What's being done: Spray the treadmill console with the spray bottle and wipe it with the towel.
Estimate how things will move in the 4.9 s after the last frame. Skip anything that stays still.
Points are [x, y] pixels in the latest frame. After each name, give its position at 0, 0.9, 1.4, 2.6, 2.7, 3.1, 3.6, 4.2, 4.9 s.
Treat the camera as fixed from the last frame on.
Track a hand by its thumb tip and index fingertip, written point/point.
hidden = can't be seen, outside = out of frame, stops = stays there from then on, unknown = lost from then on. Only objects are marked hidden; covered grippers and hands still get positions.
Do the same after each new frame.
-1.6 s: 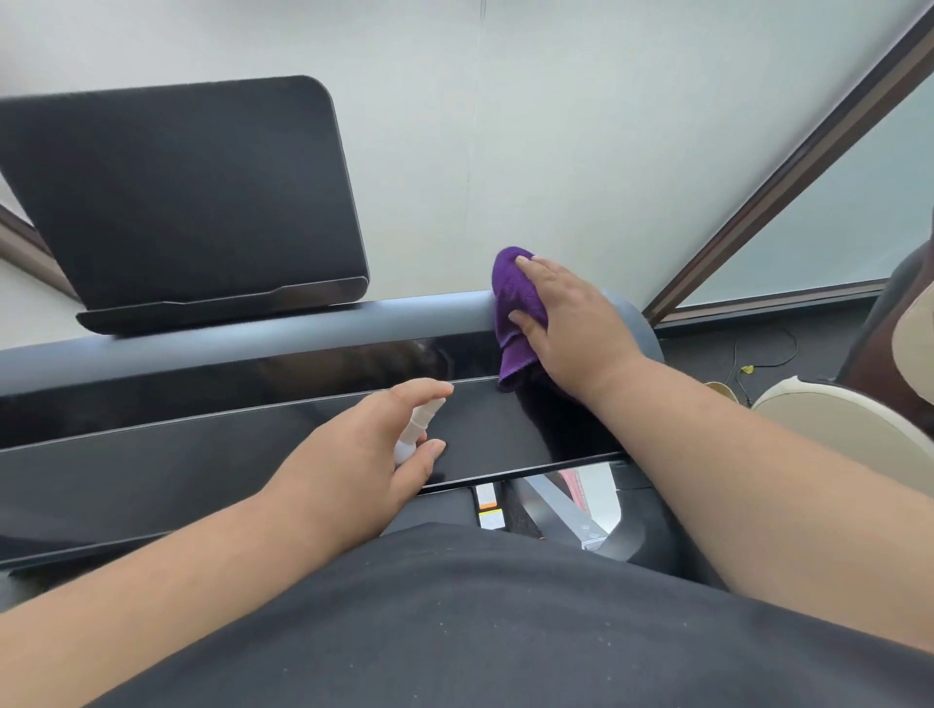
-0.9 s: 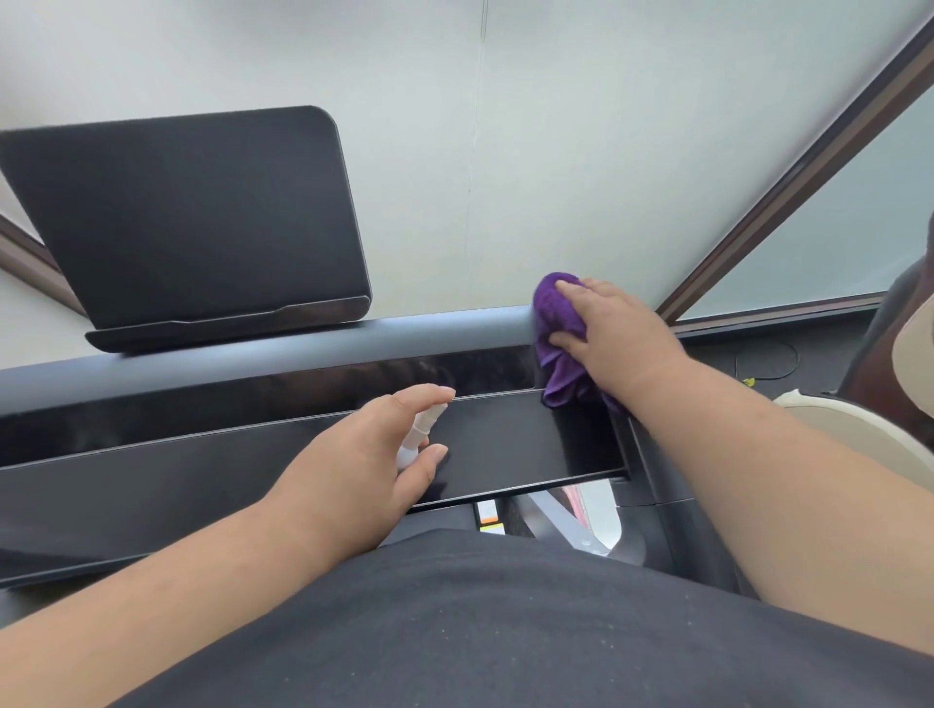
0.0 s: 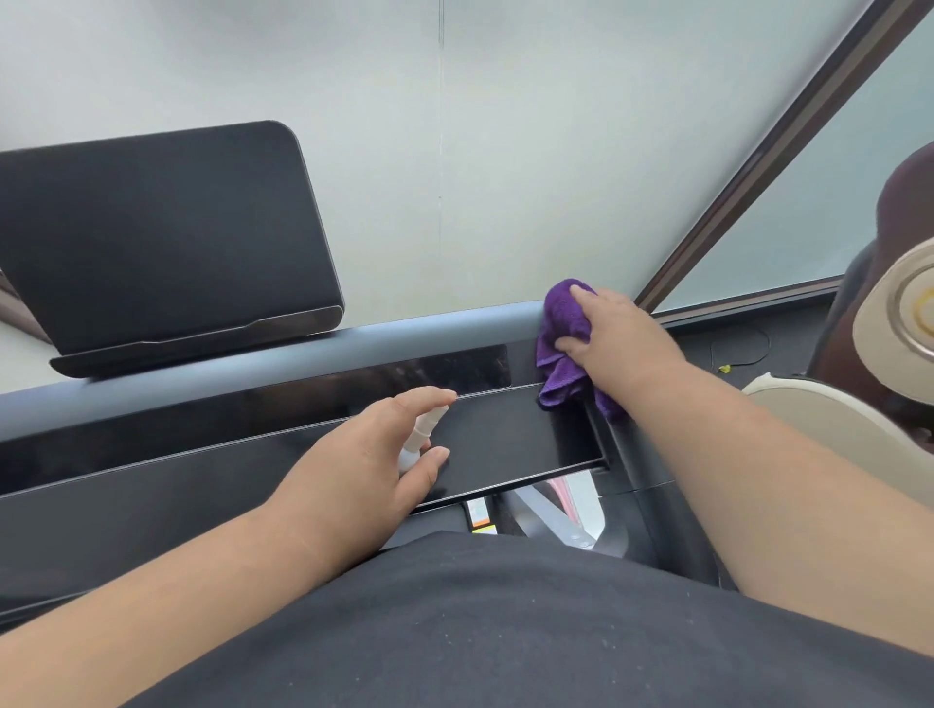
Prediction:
purple towel: [565, 339] [602, 388] [581, 359] [623, 448] [638, 472] [520, 411] [556, 492] [573, 517] [608, 409]
small spray bottle: [417, 441] [480, 437] [509, 450] [528, 502] [506, 495] [474, 494] [454, 503] [464, 497] [458, 473]
left hand: [438, 457]/[447, 395] [499, 456]/[516, 397] [529, 466]/[549, 408] [546, 518]/[573, 465] [525, 513]/[550, 454] [494, 511]/[517, 451] [477, 520]/[495, 456] [485, 513]/[506, 454] [477, 489]/[494, 430]
right hand: [560, 338]/[576, 284] [593, 383]/[625, 335] [571, 355]/[609, 316] [611, 454]/[659, 397] [629, 475]/[670, 421] [523, 428]/[530, 366] [561, 489]/[575, 483] [579, 488]/[597, 492] [587, 421]/[645, 366]

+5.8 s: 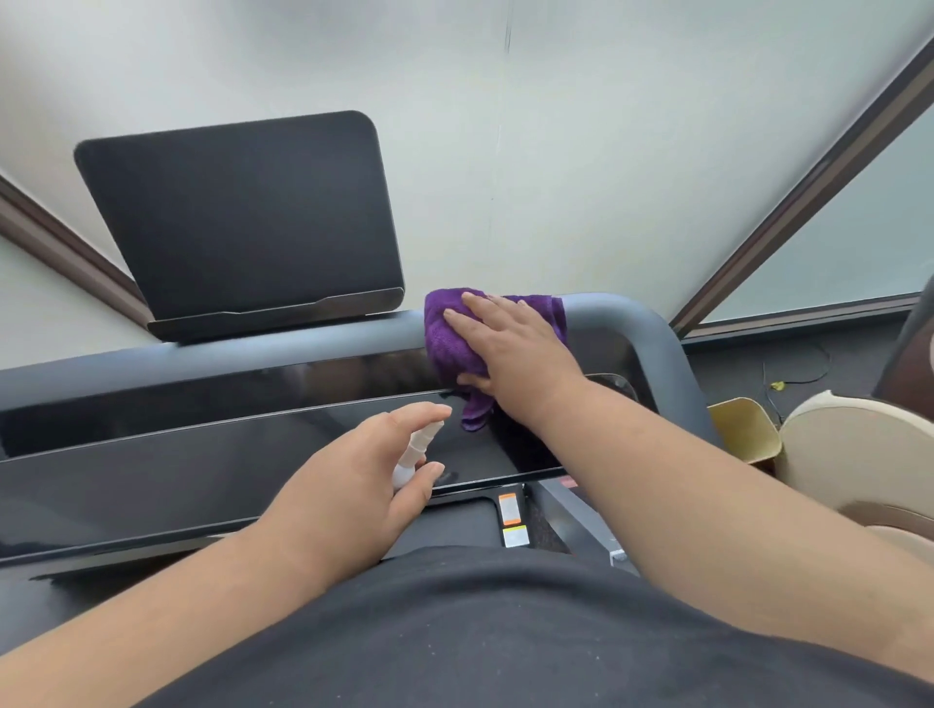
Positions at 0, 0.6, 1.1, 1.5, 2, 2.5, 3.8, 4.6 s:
purple towel: [455, 345] [613, 340] [671, 460] [581, 601] outside [716, 671] [703, 473] [632, 335]
small spray bottle: [412, 458] [468, 457] [450, 501] [421, 570] [553, 611] [725, 521] [604, 396] [573, 417]
left hand: [430, 473]/[438, 409] [485, 474]/[505, 412] [471, 521]/[508, 477] [438, 599]/[486, 563] [566, 637]/[627, 608] [725, 528]/[764, 508] [615, 419]/[643, 382] [589, 436]/[617, 399]
right hand: [459, 375]/[451, 306] [604, 355]/[642, 302] [659, 480]/[710, 431] [568, 618]/[624, 572] outside/[677, 676] [696, 692]/[755, 622] [677, 471]/[741, 448] [622, 338]/[662, 299]

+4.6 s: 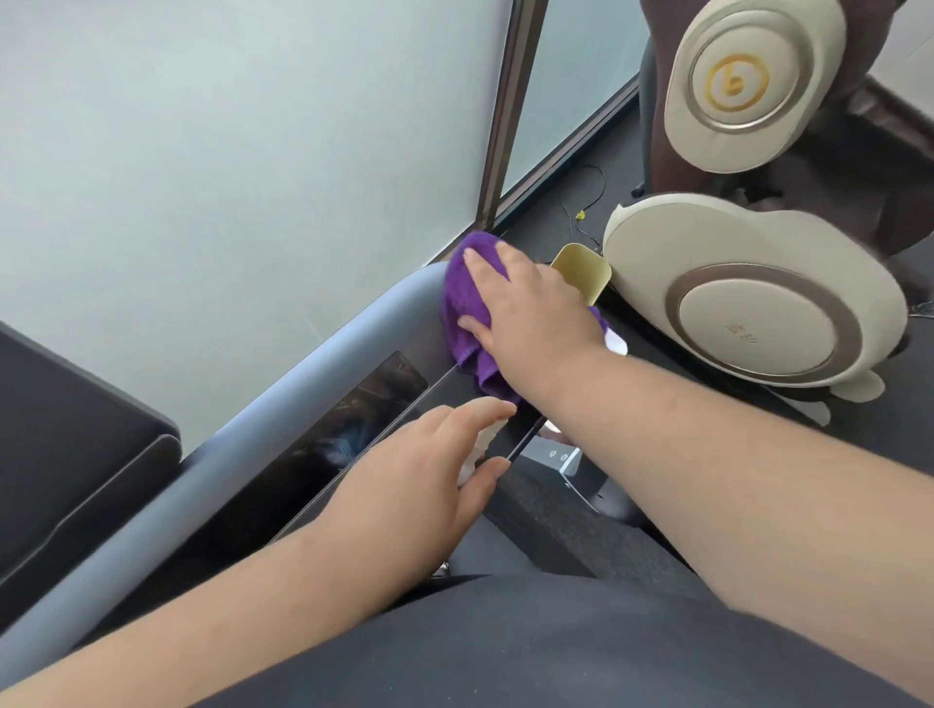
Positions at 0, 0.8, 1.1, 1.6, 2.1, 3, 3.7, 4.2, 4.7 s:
purple towel: [470, 299] [492, 315] [573, 379] [538, 345] [698, 487] outside outside outside outside
small spray bottle: [476, 455] [497, 462] [483, 463] [550, 489] [692, 510] outside outside outside outside
left hand: [504, 464]/[505, 405] [523, 468]/[528, 409] [509, 475]/[514, 415] [577, 504]/[594, 446] [727, 545]/[766, 489] outside outside outside outside
right hand: [464, 310]/[476, 245] [488, 330]/[494, 261] [562, 400]/[577, 328] [534, 372]/[542, 306] [696, 522]/[713, 444] unknown

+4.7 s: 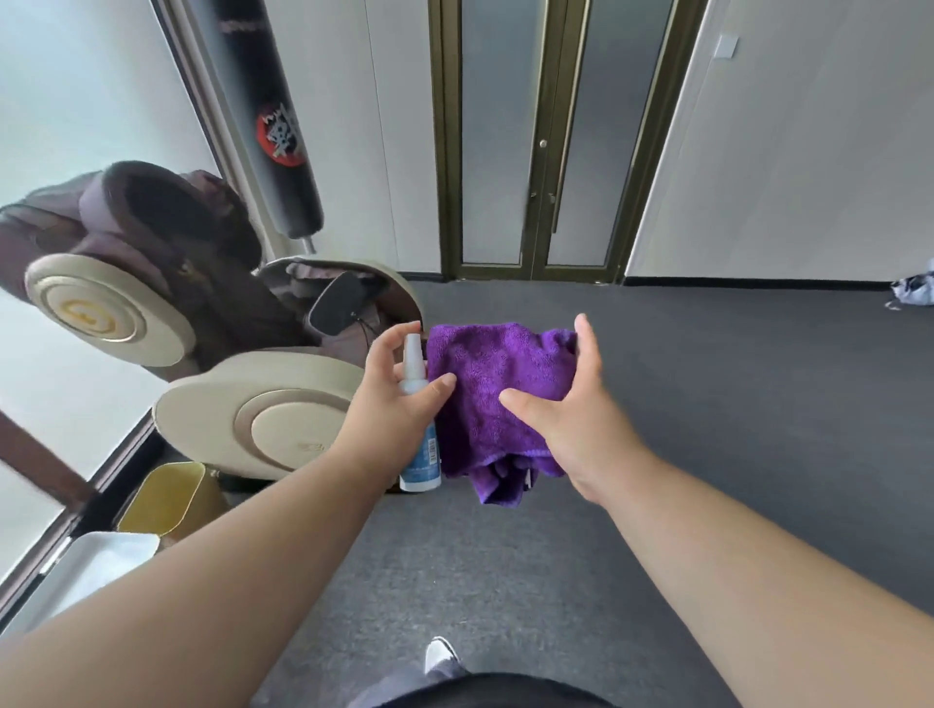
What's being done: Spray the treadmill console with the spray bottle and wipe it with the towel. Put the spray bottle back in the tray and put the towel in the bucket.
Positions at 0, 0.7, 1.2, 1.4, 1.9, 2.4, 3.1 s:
purple towel: [496, 401] [370, 334] [300, 353] [249, 379] [66, 471] [54, 498] [47, 488]
small spray bottle: [417, 420] [335, 354] [284, 375] [237, 407] [55, 509] outside outside
left hand: [455, 374]/[424, 327] [351, 326]/[328, 306] [282, 355]/[254, 342] [232, 387]/[196, 379] [49, 503]/outside outside [32, 580]/[8, 616]
right hand: [494, 388]/[576, 308] [374, 325]/[371, 293] [297, 348]/[280, 336] [245, 374]/[224, 366] [57, 462]/[41, 453] [45, 489]/[37, 483] [44, 481]/[30, 472]

